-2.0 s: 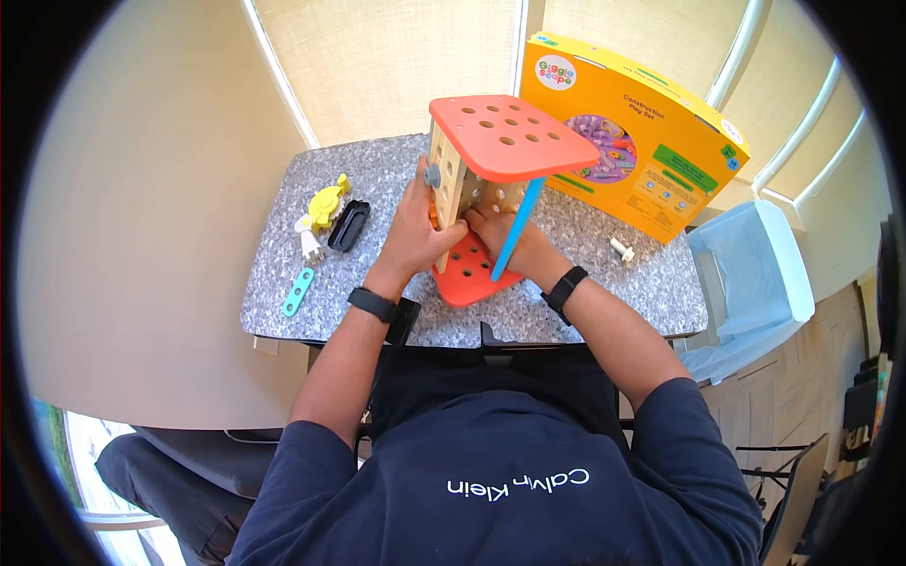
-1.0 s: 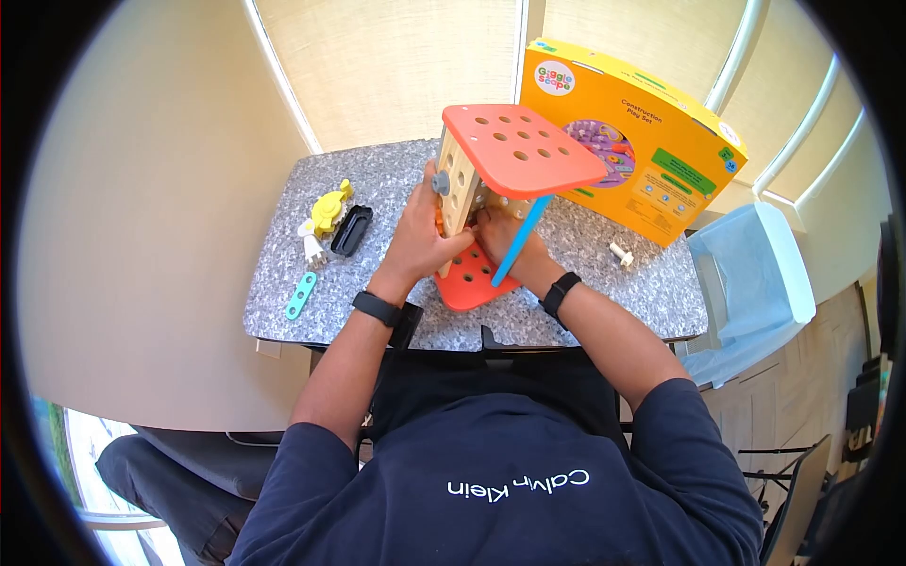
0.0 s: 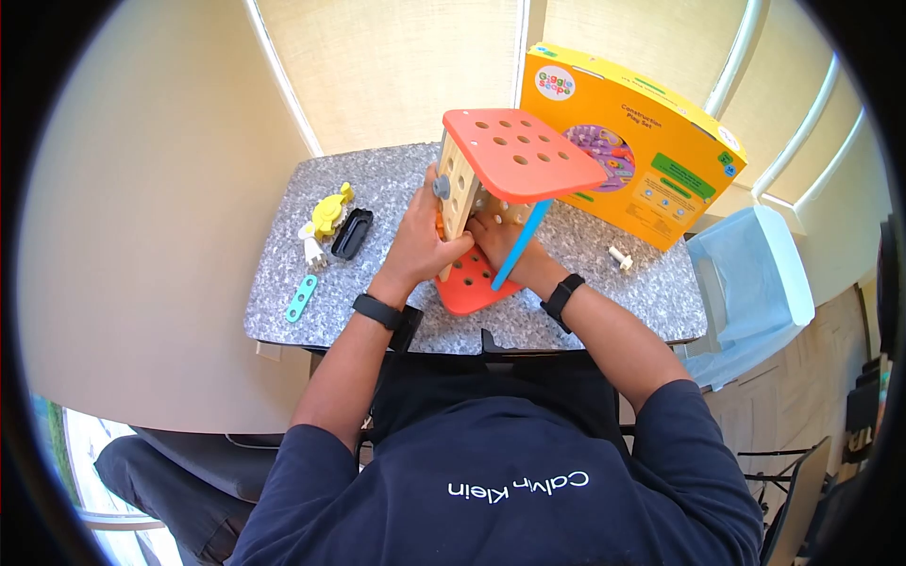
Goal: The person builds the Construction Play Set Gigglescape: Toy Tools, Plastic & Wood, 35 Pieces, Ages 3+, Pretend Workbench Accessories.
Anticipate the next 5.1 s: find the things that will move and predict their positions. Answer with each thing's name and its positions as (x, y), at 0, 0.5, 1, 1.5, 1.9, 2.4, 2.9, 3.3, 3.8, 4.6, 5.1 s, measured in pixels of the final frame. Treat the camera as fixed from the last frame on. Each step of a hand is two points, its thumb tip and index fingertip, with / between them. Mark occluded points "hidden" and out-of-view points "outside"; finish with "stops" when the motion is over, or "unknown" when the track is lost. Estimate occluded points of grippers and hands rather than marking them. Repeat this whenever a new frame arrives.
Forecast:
wooden toy workbench with red ends: (491, 208) (491, 208) (486, 205) (491, 208) (484, 196) (464, 207) (491, 213) stops
white toy bolt: (620, 259) (620, 259) (620, 259) (620, 259) (619, 250) (619, 253) (623, 215) (580, 184) (557, 183) stops
left hand: (463, 233)/(435, 159) (460, 232)/(434, 160) (463, 225)/(433, 159) (474, 238)/(436, 165) (455, 227)/(445, 147) (467, 240)/(490, 184) (516, 255)/(519, 196) (486, 235)/(459, 172) (485, 239)/(456, 172) unknown
right hand: (483, 233)/(474, 218) (488, 234)/(479, 224) (483, 233)/(479, 226) (495, 256)/(484, 240) (607, 253)/(609, 233) (617, 261)/(619, 245) (620, 217)/(626, 200) (586, 187)/(583, 169) (568, 176)/(554, 163) (534, 169)/(574, 162) (560, 176)/(567, 168)

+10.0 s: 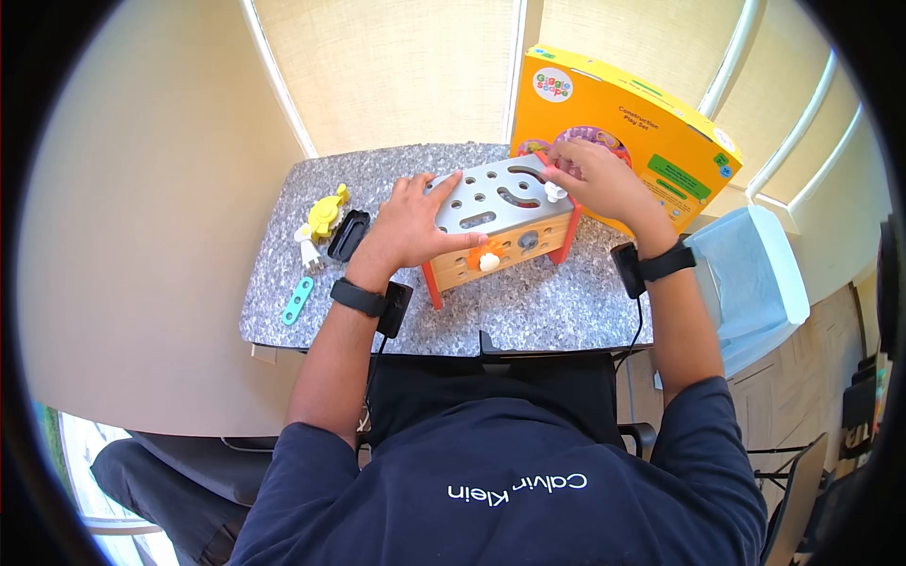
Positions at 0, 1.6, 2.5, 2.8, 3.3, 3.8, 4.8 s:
right hand: (545, 171)/(559, 166) (553, 198)/(552, 183) (557, 200)/(549, 182) (543, 193)/(546, 171) (549, 195)/(564, 149) (563, 224)/(571, 198) (563, 226)/(572, 205)

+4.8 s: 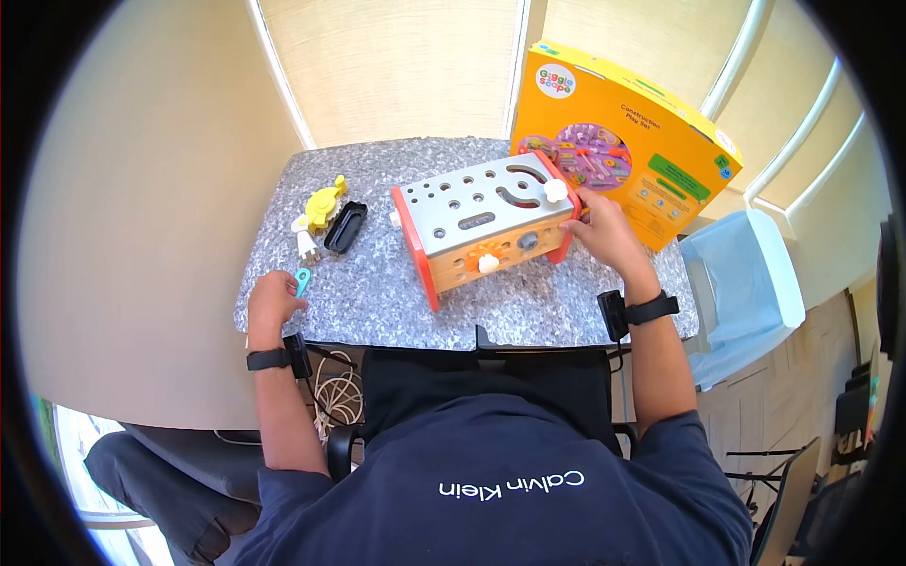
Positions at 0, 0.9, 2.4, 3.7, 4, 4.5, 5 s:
teal strip with holes: (299, 287) (326, 278) (439, 228) stops
yellow toy circular saw: (320, 211) (320, 211) (323, 207) (424, 158) (434, 171) (429, 173) (429, 198)
left hand: (305, 307)/(290, 286) (326, 290)/(322, 264) (314, 228)/(306, 195) (412, 159)/(418, 124) (417, 174)/(425, 137) (373, 182)/(420, 138) (373, 187)/(422, 138)
right hand: (562, 221)/(571, 201) (564, 220)/(573, 204) (563, 220)/(571, 201) (564, 221)/(571, 202) (571, 226)/(573, 206) (499, 221)/(468, 179) (509, 257)/(474, 241)

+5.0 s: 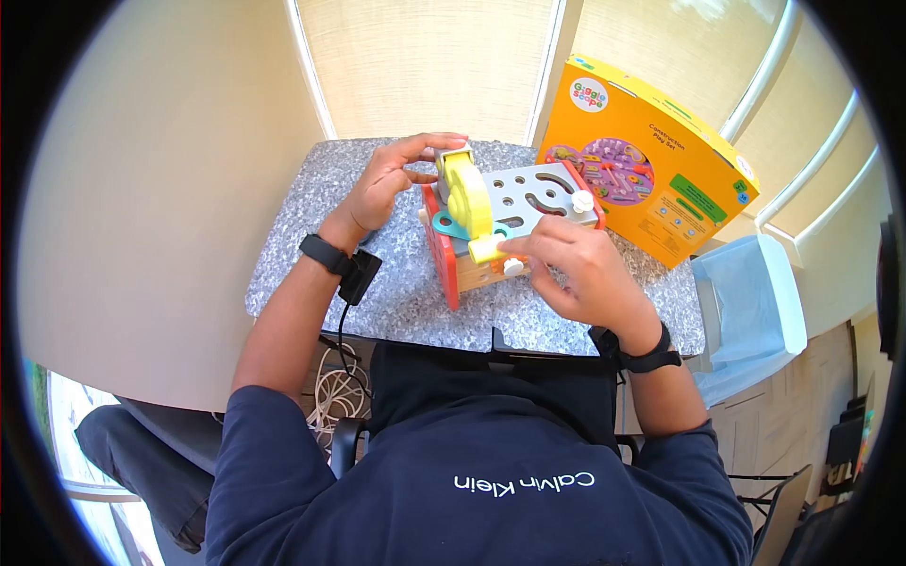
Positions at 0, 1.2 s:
yellow toy circular saw: (466, 198) (467, 173)
left hand: (411, 182)/(462, 138) (343, 210)/(334, 204)
right hand: (541, 262)/(509, 243) (555, 250)/(550, 213)

